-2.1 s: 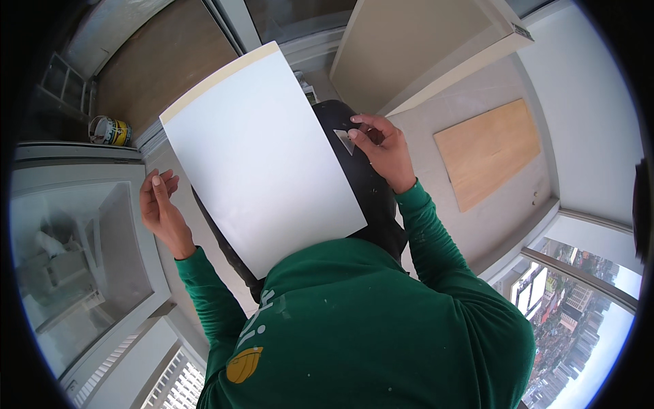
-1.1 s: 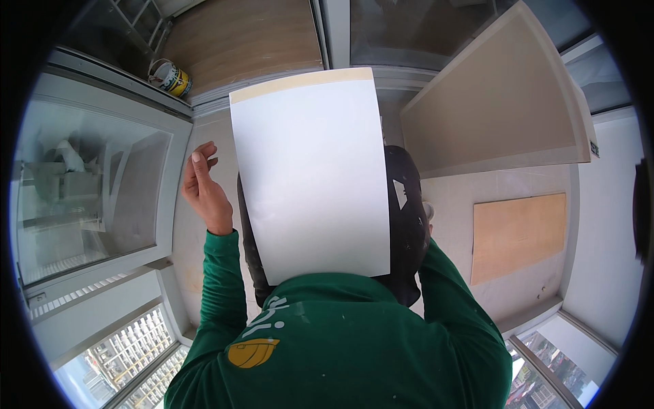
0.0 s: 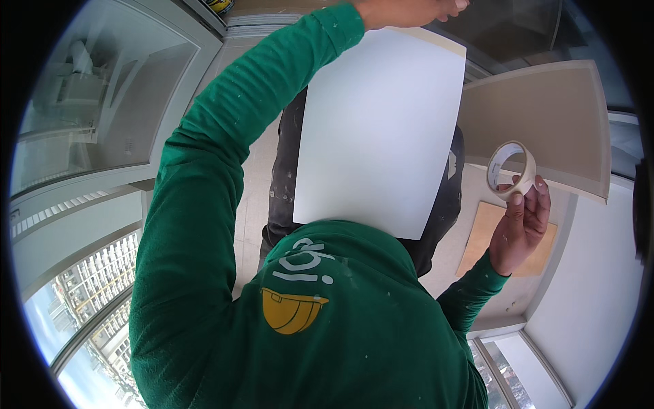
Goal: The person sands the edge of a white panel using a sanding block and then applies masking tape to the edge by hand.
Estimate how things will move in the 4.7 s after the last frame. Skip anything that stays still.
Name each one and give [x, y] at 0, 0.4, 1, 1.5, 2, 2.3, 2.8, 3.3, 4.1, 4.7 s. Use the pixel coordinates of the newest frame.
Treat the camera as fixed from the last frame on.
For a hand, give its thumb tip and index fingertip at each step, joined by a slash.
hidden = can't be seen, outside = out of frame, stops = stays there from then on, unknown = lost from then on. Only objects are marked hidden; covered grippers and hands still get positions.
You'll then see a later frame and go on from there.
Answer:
white panel with taped edge: [376, 128] [370, 135] [375, 106] stops
roll of masking tape: [511, 171] [396, 103] [341, 135] [335, 130] [297, 127] [271, 163] [281, 168] [310, 156] [345, 160] [360, 155]
left hand: [461, 14]/[454, 10] [317, 119]/[291, 66] [282, 124]/[285, 108] [315, 148]/[319, 130] [291, 160]/[283, 147] [256, 173]/[243, 140] [262, 164]/[264, 149] [287, 145]/[289, 137] [324, 130]/[326, 122] [295, 114]/[288, 121]
right hand: [515, 196]/[536, 178] [414, 117]/[439, 73] [351, 162]/[367, 107] [340, 163]/[353, 118] [319, 154]/[320, 106] [304, 176]/[291, 140] [297, 191]/[296, 136] [310, 177]/[320, 124] [332, 177]/[355, 128] [360, 169]/[384, 134]

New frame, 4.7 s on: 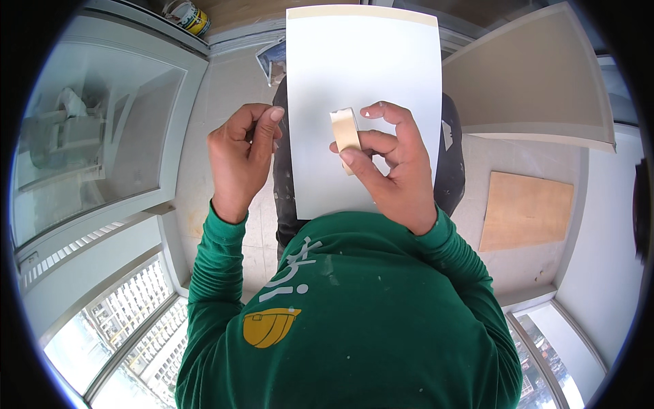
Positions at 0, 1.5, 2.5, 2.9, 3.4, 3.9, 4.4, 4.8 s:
roll of masking tape: [346, 140] [401, 177] [410, 211] [410, 214] [412, 214] [413, 215] [411, 215] [417, 205]
metal utility blade: [447, 135] [452, 133] [433, 220] [440, 197] [423, 197] [422, 197] [418, 198] [417, 194]
left hand: [280, 113]/[275, 120] [396, 152]/[394, 149] [417, 184]/[415, 181] [420, 184]/[414, 185] [422, 179]/[418, 178] [419, 186]/[418, 187] [404, 189]/[412, 194] [383, 181]/[382, 179]
right hand: [349, 154]/[366, 115] [452, 144]/[457, 144] [438, 223]/[440, 217] [449, 203]/[452, 195] [435, 204]/[436, 197] [438, 207]/[432, 197] stops

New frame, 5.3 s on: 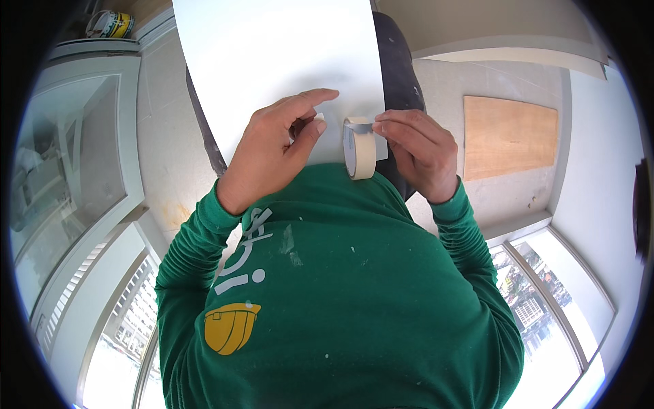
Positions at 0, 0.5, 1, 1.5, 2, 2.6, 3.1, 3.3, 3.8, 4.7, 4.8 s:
roll of masking tape: [360, 149] [360, 149] [360, 149] [360, 149] [362, 146] [354, 130] [356, 89] [348, 82] [341, 70] outside outside
metal utility blade: [363, 128] [383, 114] [409, 73] [387, 53] [390, 54] [390, 54] [390, 54] [390, 54] [390, 54] hidden hidden
left hand: [318, 130]/[328, 112] [263, 118]/[273, 111] [174, 147]/[172, 141] [192, 141]/[190, 141] [343, 118]/[349, 102] [330, 113]/[328, 110] [333, 71]/[331, 68] [326, 67]/[323, 60] [302, 44]/[301, 48] outside outside
right hand: [390, 133]/[381, 125] [400, 118]/[399, 107] [417, 84]/[416, 74] [397, 66]/[403, 58] [371, 159]/[393, 125] [349, 156]/[371, 120] [354, 113]/[379, 89] [345, 108]/[367, 86] [333, 107]/[350, 79] [345, 4]/outside [343, 7]/outside

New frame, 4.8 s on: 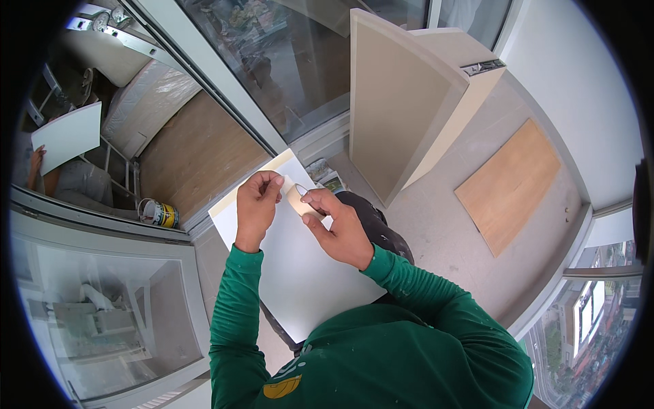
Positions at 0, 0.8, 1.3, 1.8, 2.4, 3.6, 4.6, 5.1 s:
roll of masking tape: [305, 202] [323, 206] [323, 204] [324, 202] [324, 203] [327, 200] [325, 205] [324, 206]
left hand: [280, 177]/[280, 180] [282, 150]/[281, 150] [286, 151]/[283, 153] [286, 151]/[284, 153] [287, 151]/[285, 153] [288, 149]/[285, 150] [286, 149]/[281, 149] [285, 150]/[279, 150]

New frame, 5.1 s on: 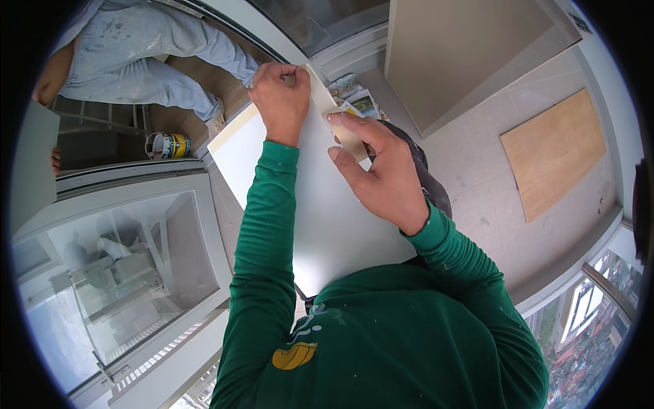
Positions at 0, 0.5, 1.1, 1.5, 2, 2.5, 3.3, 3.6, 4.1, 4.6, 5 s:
roll of masking tape: [349, 139] [349, 141] [350, 142] [346, 146] [340, 150] [344, 146] [356, 181] [373, 210] hidden hidden hidden
right hand: [339, 152]/[334, 119] [335, 153]/[332, 123] [336, 156]/[333, 125] [333, 157]/[328, 123] [327, 161]/[323, 128] [329, 154]/[323, 123] [333, 191]/[337, 146] [361, 222]/[361, 178] [370, 211]/[368, 181] [375, 211]/[367, 180] [376, 209]/[371, 179]

